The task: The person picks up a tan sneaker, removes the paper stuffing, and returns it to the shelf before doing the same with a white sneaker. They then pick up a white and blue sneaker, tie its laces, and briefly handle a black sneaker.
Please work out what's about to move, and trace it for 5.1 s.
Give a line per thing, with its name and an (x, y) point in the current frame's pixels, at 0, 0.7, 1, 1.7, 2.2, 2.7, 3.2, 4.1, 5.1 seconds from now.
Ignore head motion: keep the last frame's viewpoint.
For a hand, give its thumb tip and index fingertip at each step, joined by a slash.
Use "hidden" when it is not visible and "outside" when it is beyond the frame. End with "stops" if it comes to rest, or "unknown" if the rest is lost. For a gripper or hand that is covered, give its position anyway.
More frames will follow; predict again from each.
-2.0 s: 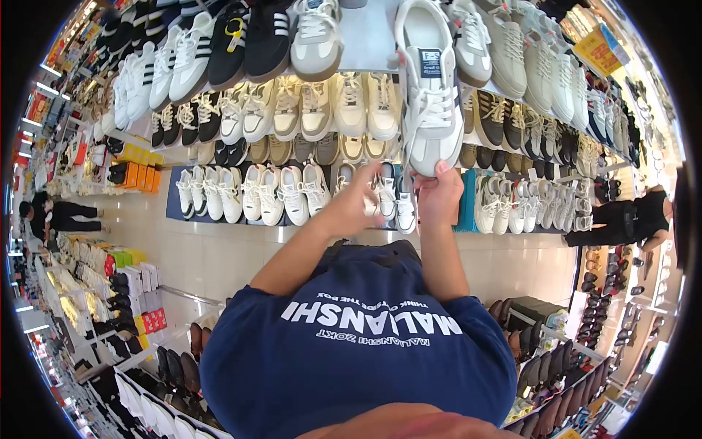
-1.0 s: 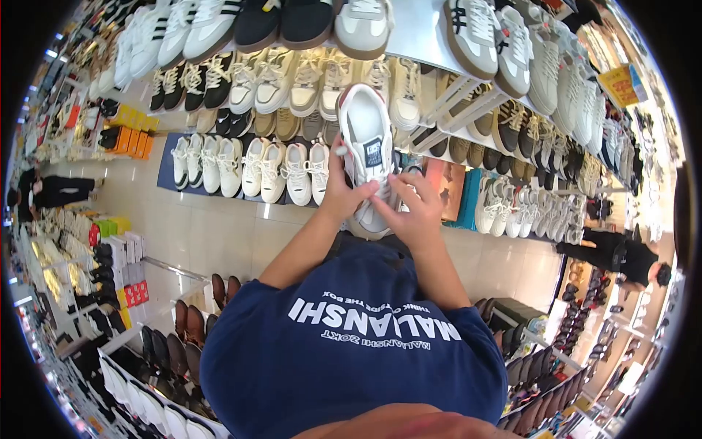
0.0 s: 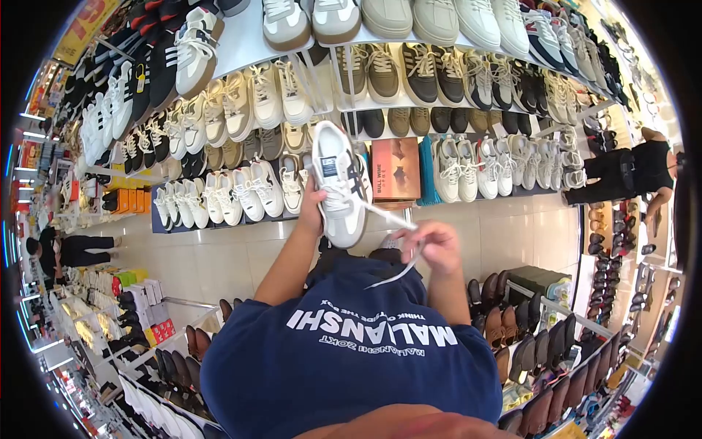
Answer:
white and grey sneaker with blue tongue label: (338, 184) (414, 208) (431, 204) (392, 206) (398, 216) (419, 231) (411, 232) (365, 221) (355, 220)
left hand: (324, 195)/(329, 165) (420, 234)/(394, 197) (429, 246)/(416, 205) (400, 236)/(374, 199) (394, 225)/(377, 201) (407, 238)/(403, 236) (382, 234)/(364, 244) (355, 198)/(351, 209) (346, 222)/(348, 212)
right hand: (425, 249)/(415, 234) (435, 217)/(431, 223) (443, 224)/(439, 225) (416, 218)/(411, 227) (422, 220)/(420, 218) (412, 225)/(411, 225) (423, 226)/(420, 224) (357, 225)/(354, 221) (352, 213)/(349, 209)

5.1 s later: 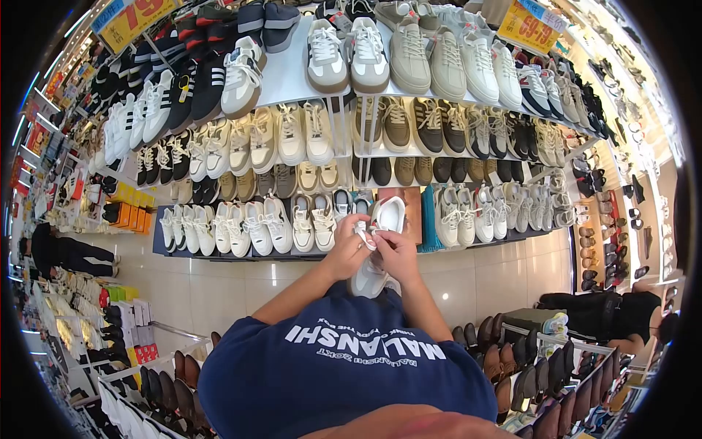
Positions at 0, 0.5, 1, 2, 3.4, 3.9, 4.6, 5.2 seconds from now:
left hand: (373, 245)/(374, 237) (375, 244)/(374, 236) (370, 239)/(369, 232) (353, 235)/(341, 235) (371, 235)/(374, 231) (364, 247)/(364, 252) (377, 259)/(377, 256) (386, 250)/(381, 247)
right hand: (376, 239)/(373, 236) (378, 242)/(371, 239) (373, 244)/(366, 243) (369, 239)/(365, 240) (376, 236)/(376, 230) (376, 246)/(380, 241) (389, 243)/(384, 238) (393, 244)/(388, 239)

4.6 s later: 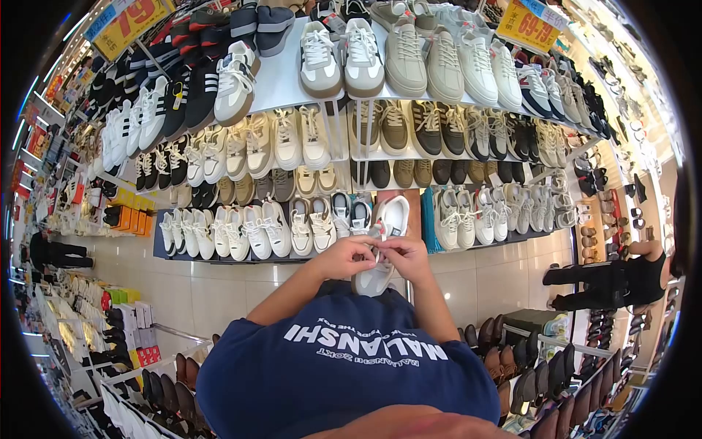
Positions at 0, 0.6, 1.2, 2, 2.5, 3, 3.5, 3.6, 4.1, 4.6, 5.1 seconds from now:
white and grey sneaker with blue tongue label: (383, 245) (385, 244) (358, 238) (346, 236) (342, 235) (330, 230) (326, 229) (326, 228) (332, 231) (329, 229) (333, 233)
left hand: (371, 267)/(371, 264) (381, 258)/(376, 255) (354, 247)/(353, 242) (340, 249)/(334, 243) (328, 255)/(327, 249) (319, 249)/(317, 245) (317, 248)/(315, 243) (316, 249)/(315, 243) (312, 248)/(312, 241) (316, 247)/(320, 240) (317, 248)/(318, 244)
right hand: (384, 251)/(378, 246) (388, 252)/(382, 248) (358, 247)/(353, 243) (349, 246)/(347, 240) (340, 248)/(338, 241) (325, 243)/(322, 234) (322, 246)/(322, 240) (321, 247)/(322, 241) (319, 255)/(328, 247) (319, 256)/(327, 247) (332, 247)/(337, 245)

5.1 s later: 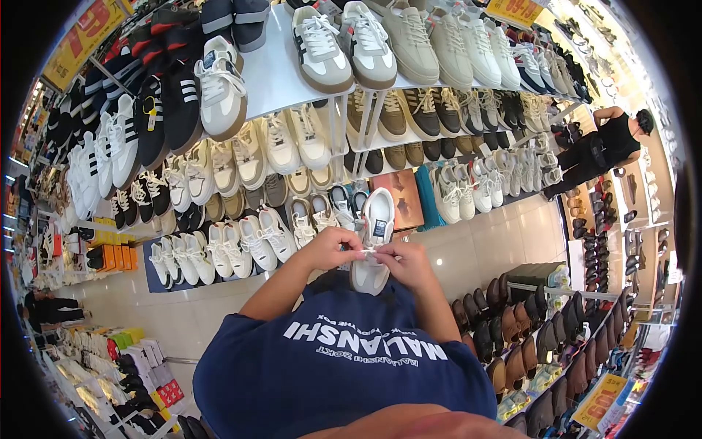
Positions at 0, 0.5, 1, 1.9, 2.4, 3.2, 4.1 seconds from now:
white and grey sneaker with blue tongue label: (374, 240) (381, 242) (379, 238) (375, 240) (359, 211) (284, 102) (265, 71)
left hand: (360, 259)/(359, 254) (348, 249)/(346, 246) (363, 266)/(363, 265) (371, 273)/(357, 274) (338, 246)/(331, 242) (286, 160)/(287, 151) (244, 123)/(257, 126)
right hand: (378, 256)/(381, 252) (413, 248)/(412, 245) (401, 260)/(397, 263) (398, 260)/(400, 256) (371, 268)/(364, 233) (304, 143)/(300, 120) (271, 121)/(298, 87)

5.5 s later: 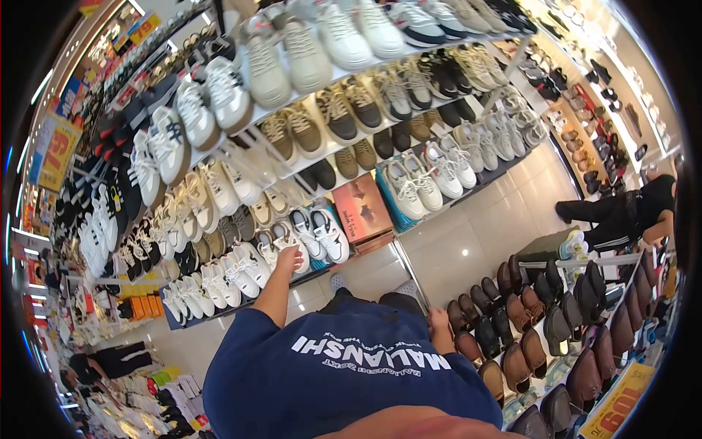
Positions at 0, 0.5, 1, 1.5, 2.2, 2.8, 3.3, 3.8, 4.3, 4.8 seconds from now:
black sneaker with white sole: (452, 72) (452, 72) (452, 72) (452, 72) (452, 72) (455, 77) (477, 78) (507, 119) (511, 105) (503, 106)
left hand: (296, 246)/(299, 251) (356, 281)/(351, 284) (419, 216)/(419, 221) (421, 191)/(421, 196) (500, 241)/(503, 245) (499, 240)/(502, 242) (507, 255)/(506, 260) (534, 130)/(511, 117) (553, 113)/(520, 93) (517, 109)/(506, 114)
right hand: (429, 308)/(428, 309) (474, 294)/(472, 296) (503, 269)/(499, 273) (511, 185)/(508, 188) (488, 87)/(482, 94) (463, 84)/(462, 96) (491, 95)/(488, 98) (536, 140)/(531, 147) (534, 132)/(519, 119) (540, 111)/(506, 100)

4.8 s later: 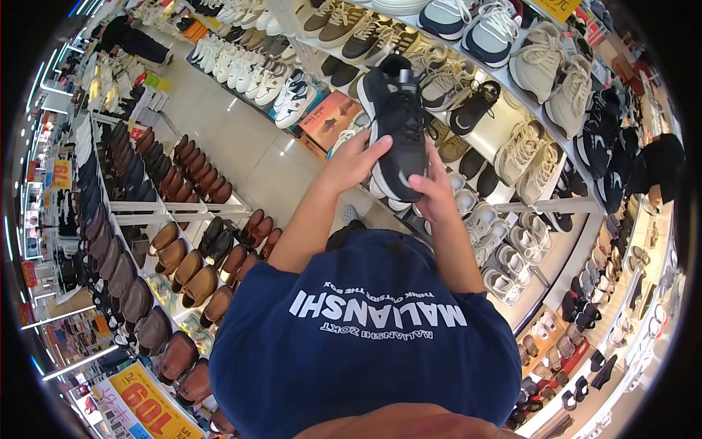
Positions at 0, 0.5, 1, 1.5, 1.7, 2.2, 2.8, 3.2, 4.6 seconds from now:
black sneaker with white sole: (396, 130) (425, 127) (442, 149) (452, 156) (448, 152) (438, 150) (449, 150) (450, 153) (462, 162)
left hand: (387, 139)/(390, 139) (392, 132)/(384, 112) (428, 125)/(427, 121) (430, 129)/(431, 128) (430, 118)/(427, 115) (417, 102)/(419, 98) (441, 110)/(450, 108) (446, 117)/(448, 118) (448, 139)/(438, 130)
right hand: (410, 180)/(416, 136) (423, 181)/(446, 137) (431, 199)/(458, 159) (438, 201)/(467, 168) (437, 198)/(462, 164) (444, 199)/(450, 161) (442, 197)/(460, 162) (450, 200)/(462, 165) (463, 208)/(473, 178)

